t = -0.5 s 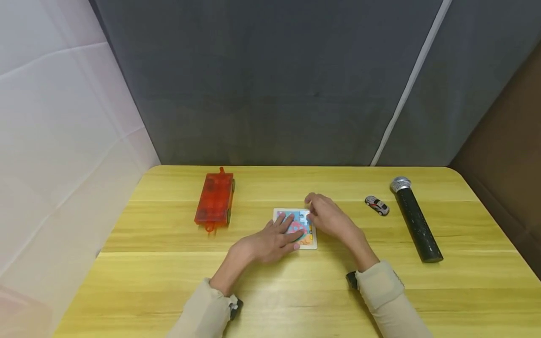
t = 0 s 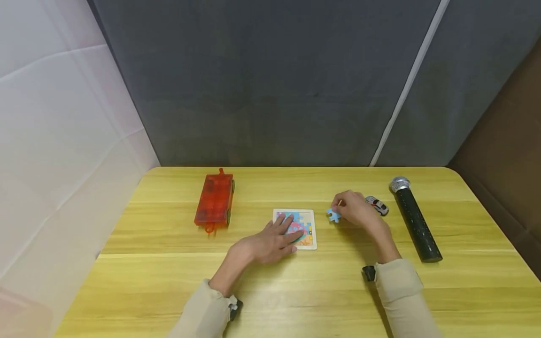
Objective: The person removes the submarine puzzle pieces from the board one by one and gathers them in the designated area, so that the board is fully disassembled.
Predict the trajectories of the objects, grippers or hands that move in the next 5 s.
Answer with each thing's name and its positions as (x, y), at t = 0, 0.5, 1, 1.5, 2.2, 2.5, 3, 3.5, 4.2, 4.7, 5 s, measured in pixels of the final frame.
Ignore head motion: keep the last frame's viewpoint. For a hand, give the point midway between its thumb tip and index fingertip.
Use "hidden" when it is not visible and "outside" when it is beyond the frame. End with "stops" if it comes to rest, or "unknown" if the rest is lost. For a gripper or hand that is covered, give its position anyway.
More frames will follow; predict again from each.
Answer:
light blue corner puzzle piece: (333, 216) (361, 220) stops
light blue edge puzzle piece: (295, 216) (295, 216) (295, 216) (295, 216) (295, 216) (294, 216) (295, 216) (298, 220) (298, 225) (342, 212) (348, 218)
right hand: (321, 210) (350, 215) (351, 218) (295, 213) (290, 218) (291, 217) (291, 218) (290, 213) (289, 218) (331, 207) (336, 214)

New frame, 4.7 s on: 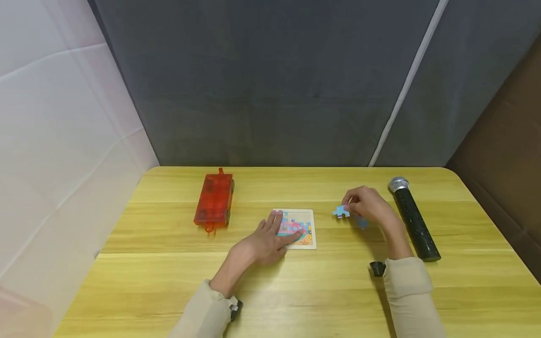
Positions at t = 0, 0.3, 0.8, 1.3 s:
right hand: (330, 207) (335, 213) (338, 217) unknown

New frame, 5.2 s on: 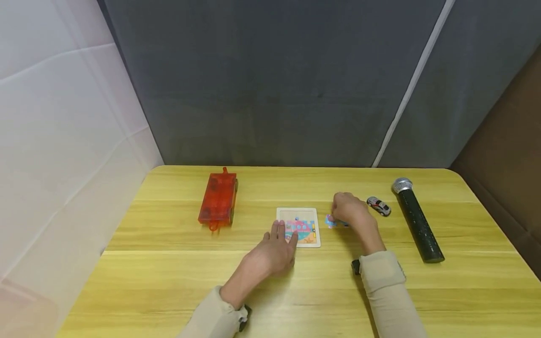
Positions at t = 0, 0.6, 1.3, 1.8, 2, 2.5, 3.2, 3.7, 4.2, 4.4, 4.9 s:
blue and pink edge puzzle piece: (309, 226) (309, 226) (309, 226) (310, 226) (309, 226) (336, 225) (374, 241) stops
left hand: (283, 242) (286, 244) (292, 246) stops
right hand: (320, 216) (297, 227) (299, 226) (300, 223) (301, 222) (327, 220) (364, 232) (367, 231) (345, 226) (322, 223) (289, 220)

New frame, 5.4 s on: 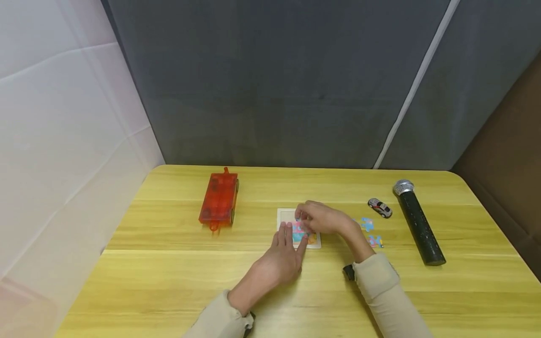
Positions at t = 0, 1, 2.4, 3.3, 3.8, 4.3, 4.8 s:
pink center puzzle piece: (299, 227) (316, 227) (352, 240) stops
pink and blue edge puzzle piece: (285, 226) (285, 226) (285, 226) (285, 226) (285, 226) (287, 226) (302, 218)
right hand: (288, 221) (307, 218) (327, 222) (283, 229) (280, 226) (281, 223) (294, 215)

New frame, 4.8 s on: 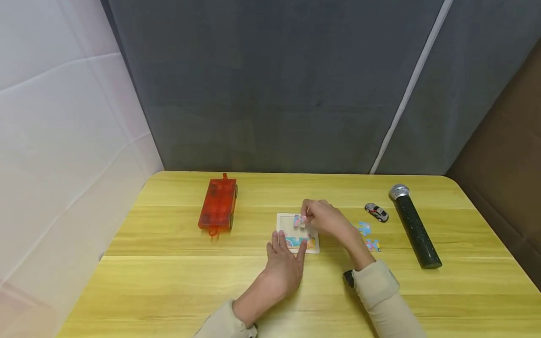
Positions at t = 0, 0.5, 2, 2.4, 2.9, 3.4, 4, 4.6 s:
pink and blue edge puzzle piece: (300, 222) (327, 241) (332, 242) stops
orange corner puzzle piece: (311, 244) (311, 244) (311, 244) (311, 244) (311, 244) (311, 244) (309, 243) (349, 255)
right hand: (292, 219) (318, 236) (319, 234) (294, 238) (297, 239) (297, 240) (299, 234) (334, 246)

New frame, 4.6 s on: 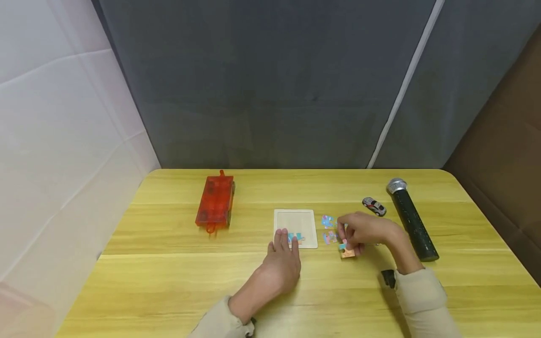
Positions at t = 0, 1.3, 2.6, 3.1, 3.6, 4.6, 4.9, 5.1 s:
orange corner puzzle piece: (347, 250) (377, 255) stops
blue and orange edge puzzle piece: (296, 238) (296, 238) (296, 238) (297, 235) (329, 249) (353, 257) stops
right hand: (332, 242) (350, 243) (288, 238) (293, 230) (319, 241) (342, 245) (330, 241) (292, 233)

